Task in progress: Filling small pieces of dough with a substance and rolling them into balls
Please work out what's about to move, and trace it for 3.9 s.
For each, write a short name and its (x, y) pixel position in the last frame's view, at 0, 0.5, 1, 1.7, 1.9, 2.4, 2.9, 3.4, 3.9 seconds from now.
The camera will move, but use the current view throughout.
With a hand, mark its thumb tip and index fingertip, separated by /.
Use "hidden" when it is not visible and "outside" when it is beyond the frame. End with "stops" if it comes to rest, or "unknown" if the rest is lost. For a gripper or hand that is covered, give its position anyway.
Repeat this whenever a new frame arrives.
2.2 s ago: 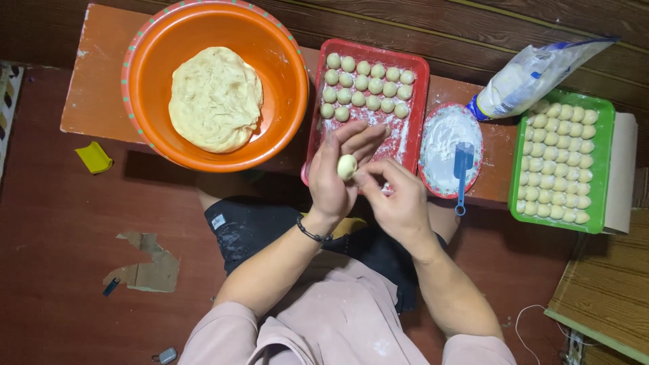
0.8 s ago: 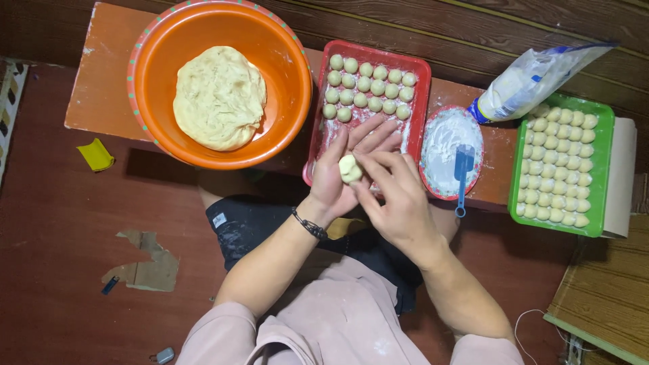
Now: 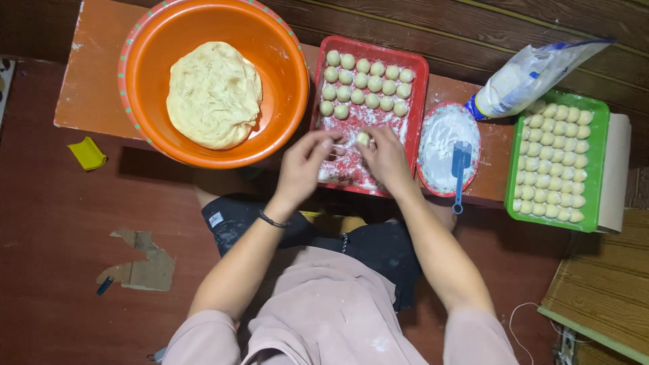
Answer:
small round dough ball: (363, 139) (355, 113) stops
small piece of dough: hidden hidden hidden hidden hidden hidden (232, 97) (236, 95) (249, 108)
left hand: (334, 143)/(342, 138) (271, 103)/(276, 96) (269, 99)/(277, 96) (273, 98)/(279, 113) (244, 94)/(234, 66) (225, 131)/(229, 75) (245, 124)/(237, 82) (232, 102)/(233, 100) (234, 107)/(235, 98)
right hand: (358, 148)/(363, 132) (353, 123)/(364, 105) (353, 120)/(365, 103) (328, 110)/(331, 89) (264, 110)/(254, 85) (242, 119)/(246, 93) (230, 108)/(237, 103) (226, 107)/(236, 76) (241, 111)/(238, 92)

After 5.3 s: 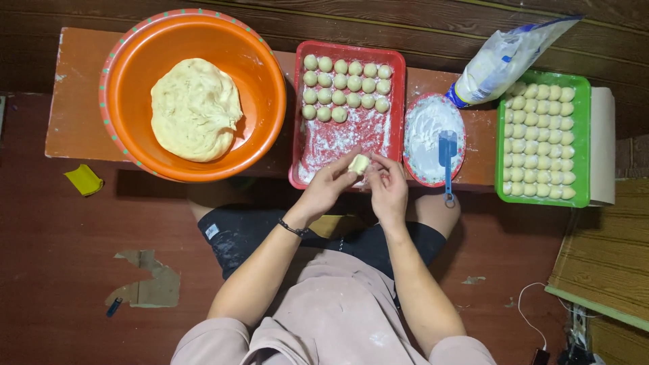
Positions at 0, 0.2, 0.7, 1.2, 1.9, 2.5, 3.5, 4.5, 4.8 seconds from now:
small piece of dough: (359, 164) (361, 165) (378, 166) (359, 160) (368, 170) (369, 166) (366, 149) (370, 140) (365, 144)
left hand: (355, 173)/(357, 148) (361, 174)/(362, 153) (370, 177)/(376, 162) (358, 169)/(354, 157) (361, 176)/(357, 165) (365, 165)/(365, 157) (365, 160)/(363, 144) (352, 153)/(358, 149) (354, 147)/(365, 152)
right hand: (365, 168)/(370, 156) (374, 166)/(373, 159) (378, 169)/(380, 158) (355, 167)/(357, 155) (366, 174)/(366, 168) (372, 146)/(361, 145) (373, 125)/(360, 131) (375, 118)/(362, 110) (373, 122)/(358, 117)

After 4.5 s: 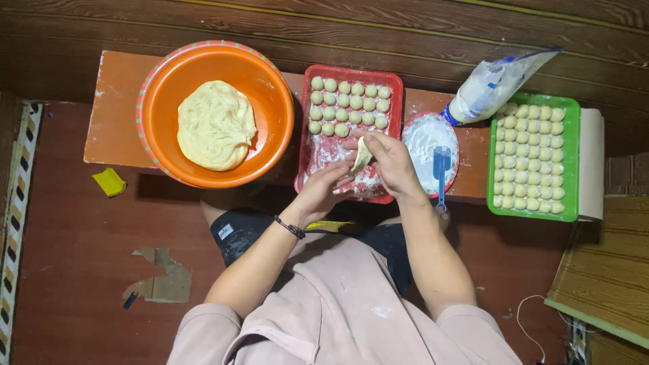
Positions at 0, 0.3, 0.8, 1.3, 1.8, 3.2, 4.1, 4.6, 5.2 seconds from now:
small piece of dough: (362, 155) (358, 159) (358, 165) (357, 163) (358, 166) (353, 162) (356, 170) (353, 172) (345, 169)
left hand: (346, 166)/(353, 162) (348, 161)/(359, 166) (361, 177)/(363, 166) (354, 165)/(358, 163) (352, 162)/(357, 157) (354, 161)/(357, 154) (350, 163)/(361, 143) (344, 152)/(357, 139) (357, 170)/(357, 140)
right hand: (366, 136)/(355, 129) (365, 139)/(352, 135) (361, 150)/(361, 127) (357, 160)/(355, 149) (358, 166)/(361, 154) (353, 171)/(356, 153) (351, 181)/(349, 161) (352, 177)/(349, 163) (350, 184)/(343, 163)

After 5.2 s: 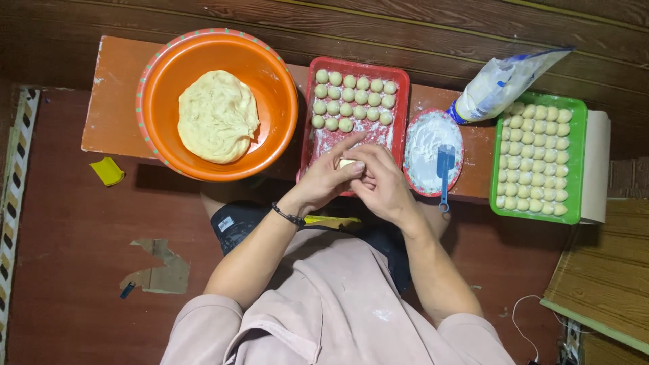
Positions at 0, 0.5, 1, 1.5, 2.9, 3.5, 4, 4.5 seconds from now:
small piece of dough: (347, 164) (348, 171) (356, 170) (358, 170) (360, 172) (349, 165) stops
left hand: (359, 165)/(360, 134) (354, 162)/(355, 130) (347, 161)/(360, 130) (355, 169)/(367, 133) (352, 160)/(370, 138) (354, 170)/(359, 140) stops

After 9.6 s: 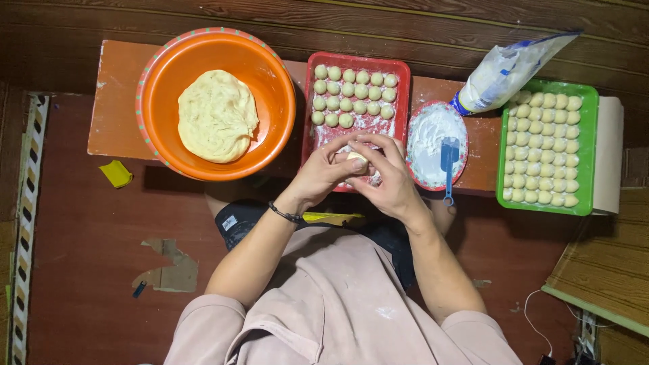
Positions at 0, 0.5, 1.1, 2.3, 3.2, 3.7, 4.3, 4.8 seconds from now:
small piece of dough: (357, 159) (359, 163) (353, 160) (332, 168) (330, 157) (327, 162) (340, 169) hidden
left hand: (358, 162)/(360, 133) (361, 167)/(358, 132) (360, 162)/(360, 131) (336, 137)/(349, 126) (321, 125)/(338, 132) (321, 132)/(336, 138) (346, 147)/(351, 130) (351, 143)/(356, 153)
right hand: (347, 177)/(349, 144) (353, 174)/(348, 150) (346, 176)/(348, 145) (361, 166)/(370, 126) unknown

